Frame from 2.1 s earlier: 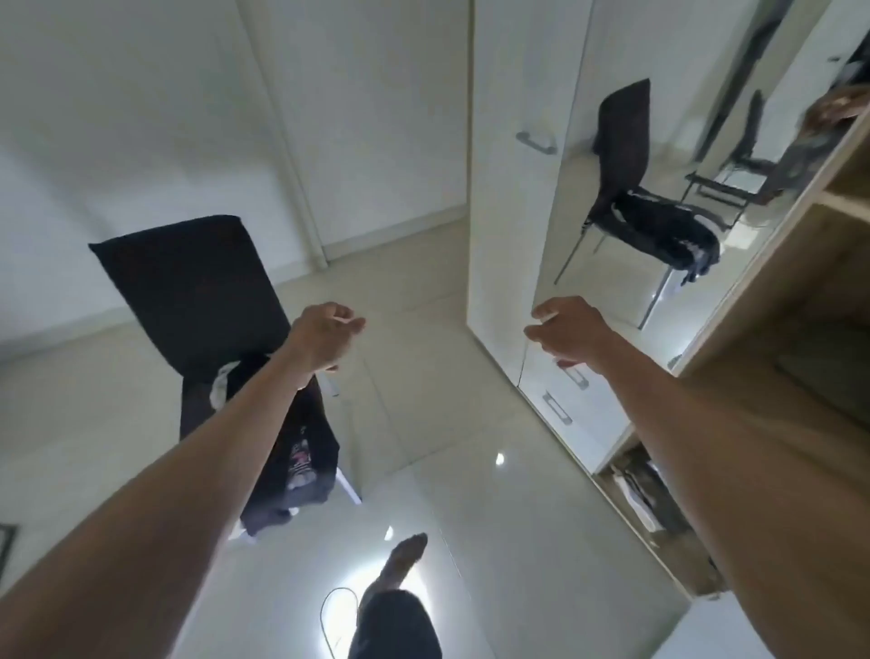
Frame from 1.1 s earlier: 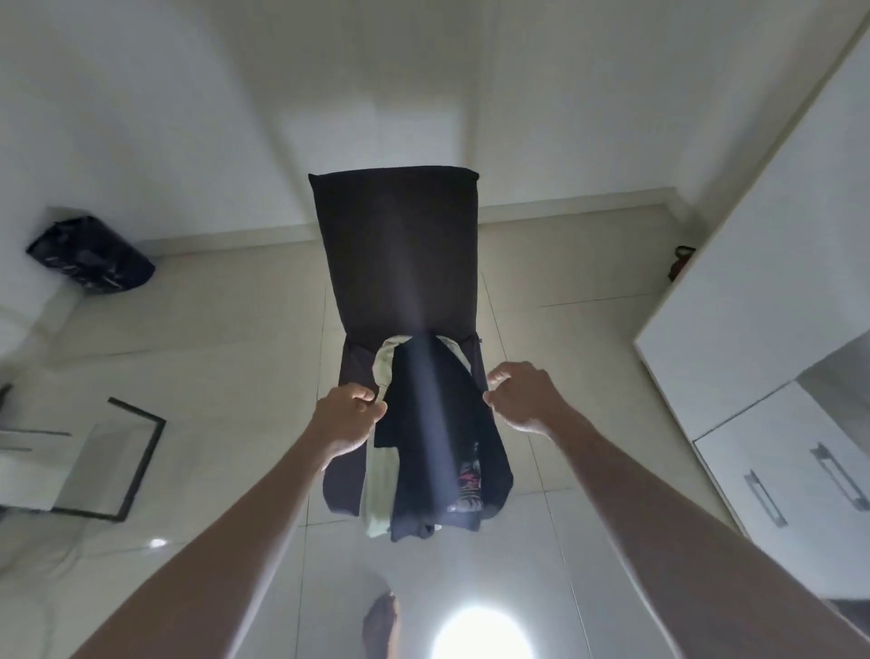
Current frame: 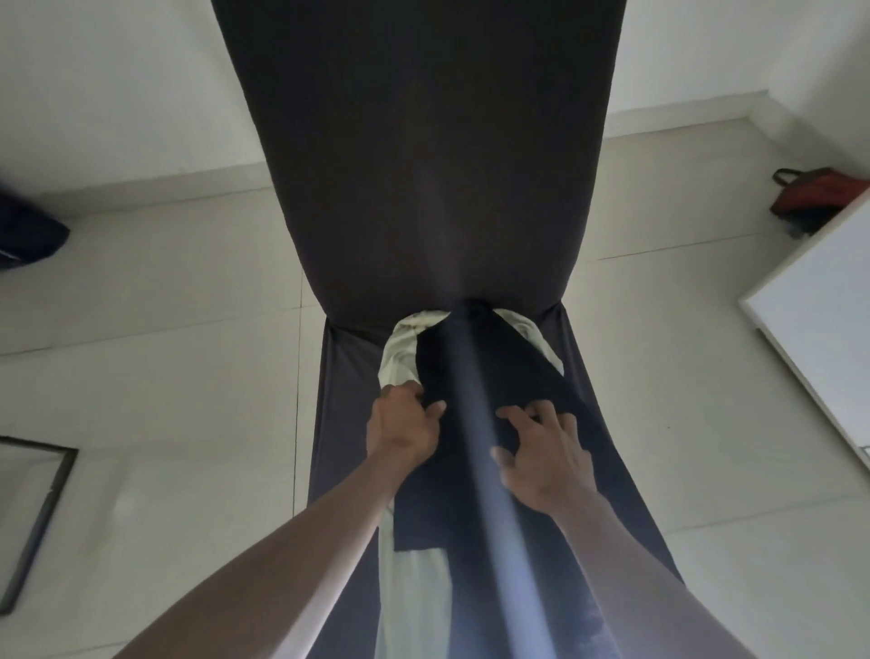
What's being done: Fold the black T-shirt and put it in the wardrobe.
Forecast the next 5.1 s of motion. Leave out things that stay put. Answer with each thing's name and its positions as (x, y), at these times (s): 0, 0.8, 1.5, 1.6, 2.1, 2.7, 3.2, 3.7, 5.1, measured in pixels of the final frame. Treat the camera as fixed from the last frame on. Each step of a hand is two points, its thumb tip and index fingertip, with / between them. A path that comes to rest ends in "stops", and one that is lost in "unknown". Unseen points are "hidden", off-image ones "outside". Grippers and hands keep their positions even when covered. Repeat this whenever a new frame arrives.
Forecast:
black T-shirt with cat print: (478, 496) (488, 485) (568, 499) (602, 436) hidden hidden hidden hidden hidden
left hand: (441, 401)/(422, 394) (444, 365)/(441, 375) unknown
right hand: (493, 444)/(500, 400) (516, 366)/(530, 325) unknown

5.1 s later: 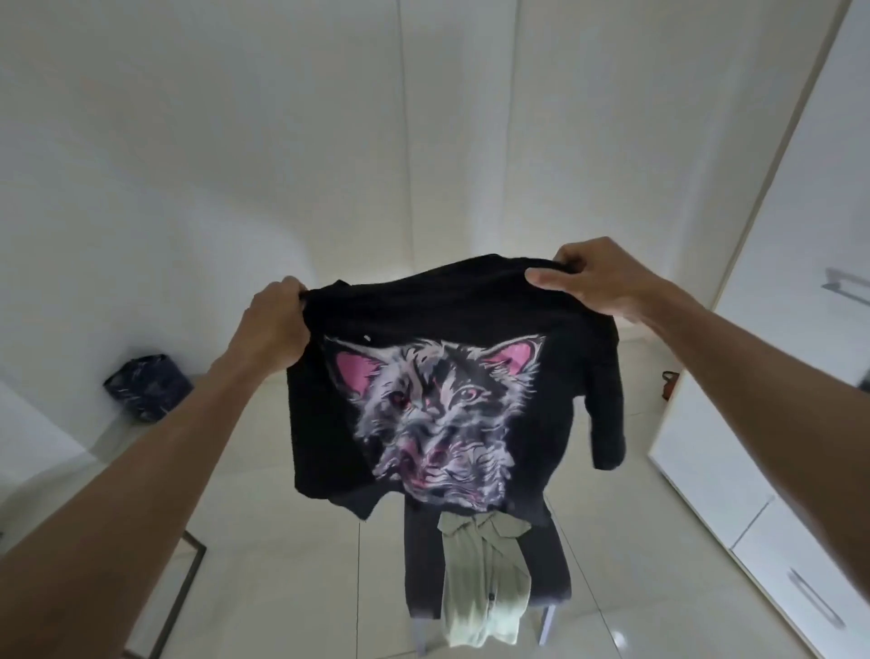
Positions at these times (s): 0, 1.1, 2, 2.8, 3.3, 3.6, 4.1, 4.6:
black T-shirt with cat print: (442, 387) (490, 487) (497, 533) (482, 529) (479, 528) stops
left hand: (290, 306)/(299, 302) (347, 388)/(344, 405) (378, 462)/(383, 459) (401, 467)/(398, 463) (413, 479)/(402, 470) (412, 509)/(405, 504) (408, 552)/(394, 561) (415, 554)/(418, 546)
right hand: (526, 271)/(563, 290) (606, 391)/(648, 407) (559, 432)/(573, 440) (520, 445)/(523, 448) (514, 458)/(518, 449) (501, 490)/(502, 487) (457, 571)/(460, 577) (401, 587)/(422, 582)

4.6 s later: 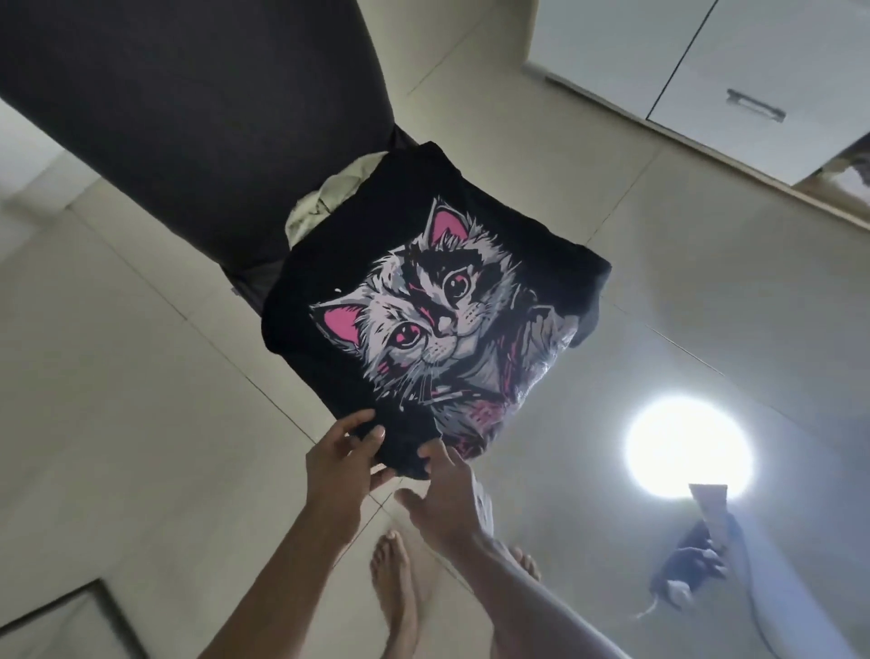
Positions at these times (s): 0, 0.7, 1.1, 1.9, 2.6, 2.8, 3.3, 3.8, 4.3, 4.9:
black T-shirt with cat print: (435, 312) (415, 313) (425, 319) (438, 312) (441, 289) (436, 283) (435, 288) (428, 286) (435, 288) (437, 292)
left hand: (380, 433)/(376, 416) (359, 409)/(365, 386) (325, 378)/(336, 353) (355, 274)/(351, 266) (396, 216)/(380, 189) (370, 252)/(349, 221) (323, 259)/(306, 265) (293, 251)/(275, 267) (301, 259)/(287, 258) (292, 257)/(265, 255)
right hand: (396, 488)/(418, 450) (430, 459)/(429, 449) (473, 447)/(460, 429) (536, 428)/(535, 424) (562, 341)/(570, 347) (481, 291)/(500, 285) (402, 241)/(448, 216) (417, 224)/(435, 219) (438, 229)/(453, 198) (443, 214)/(479, 180)

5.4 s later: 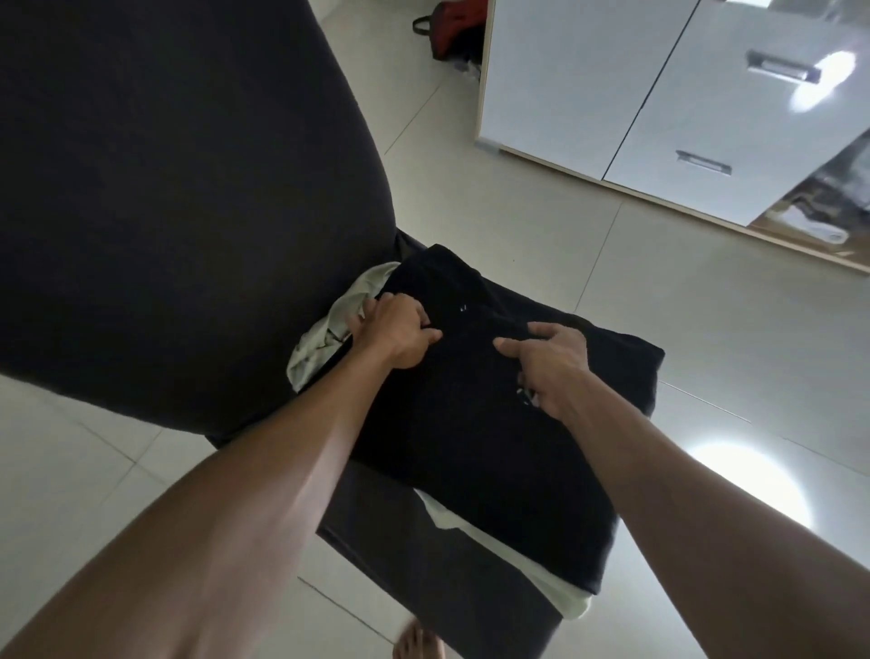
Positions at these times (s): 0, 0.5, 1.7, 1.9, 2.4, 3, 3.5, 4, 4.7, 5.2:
black T-shirt with cat print: (496, 414) (485, 412) (487, 415) (480, 416) (470, 415) (483, 408) (479, 408) (475, 407) (523, 423) (525, 417)
left hand: (440, 331)/(427, 326) (451, 299)/(417, 303) (452, 322)/(441, 323) (433, 283)/(425, 266) (390, 290)/(387, 248) (327, 390)/(324, 404) (355, 393)/(345, 387) (393, 351)/(355, 328) (570, 456)/(551, 403) (591, 457)/(551, 403)
right hand: (488, 339)/(517, 328) (496, 336)/(512, 299) (499, 357)/(493, 305) (509, 339)/(515, 303) (506, 340)/(507, 313) (474, 438)/(492, 422) (471, 423)/(496, 415) (506, 417)/(524, 413) (648, 493)/(661, 496) (649, 477)/(644, 465)

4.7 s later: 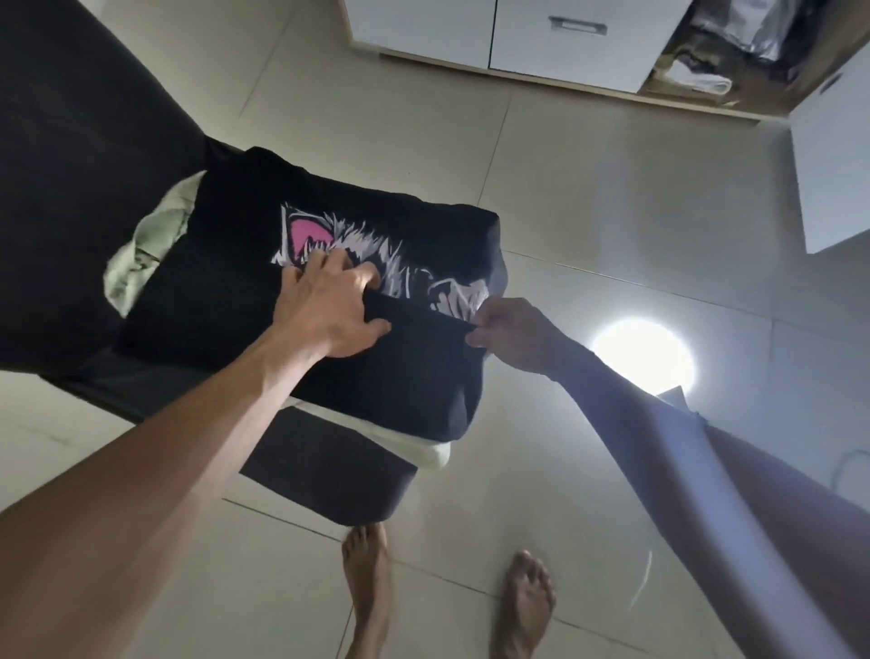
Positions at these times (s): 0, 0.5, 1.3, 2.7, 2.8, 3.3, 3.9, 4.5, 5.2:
black T-shirt with cat print: (340, 299) (350, 296) (333, 299) (370, 283) (368, 280) (333, 296) (330, 316) (301, 290) (309, 295)
left hand: (392, 321)/(375, 278) (413, 319)/(377, 279) (357, 192)/(344, 175) (370, 174)/(352, 154) (356, 162)/(339, 143) (236, 189)/(242, 201) (206, 304)/(222, 274) (207, 350)/(211, 307) (185, 193)/(201, 191)
right hand: (470, 341)/(479, 340) (488, 332)/(486, 324) (453, 193)/(449, 180) (512, 229)/(521, 214) (509, 218)/(517, 210) (543, 319)/(530, 295) (485, 383)/(482, 348) (256, 332)/(244, 304) (225, 267)/(227, 250)

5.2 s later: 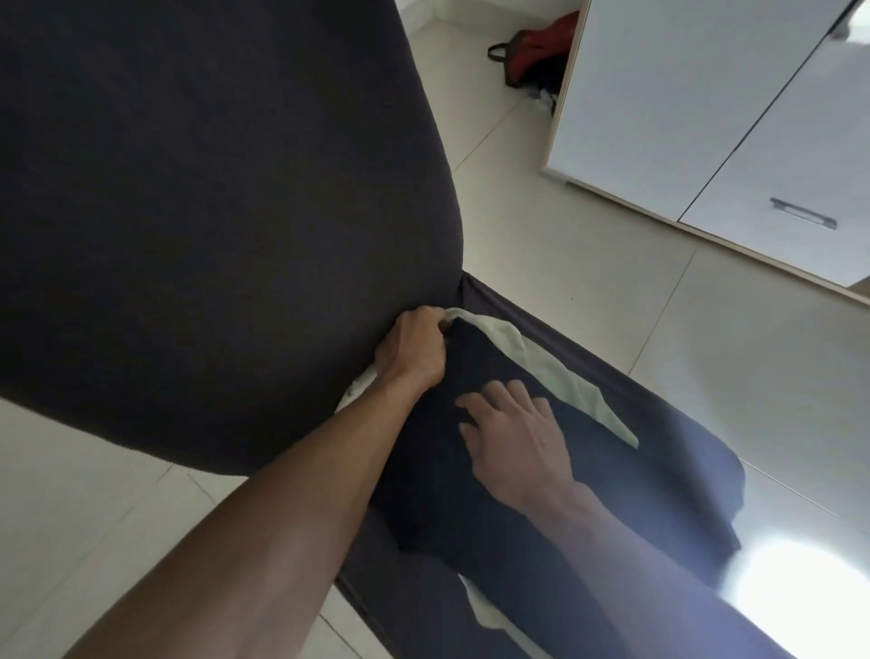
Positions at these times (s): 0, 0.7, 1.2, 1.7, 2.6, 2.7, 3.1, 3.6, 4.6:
black T-shirt with cat print: (537, 482) (544, 493) (543, 494) (537, 521) (561, 537) (546, 536) (548, 520) stops
left hand: (434, 327)/(444, 323) (427, 424)/(394, 426) (421, 462)/(390, 468) (379, 506)/(382, 509) (393, 433)/(387, 437) (399, 356)/(396, 371) (439, 401)/(426, 403) (423, 423)/(405, 423) (460, 354)/(429, 378)
right hand: (463, 425)/(462, 401) (459, 535)/(466, 511) (472, 562)/(482, 555) (456, 565)/(458, 560) (494, 510)/(492, 511) (516, 438)/(521, 429) (532, 449)/(561, 403) (549, 444)/(574, 400) (547, 432)/(571, 393)

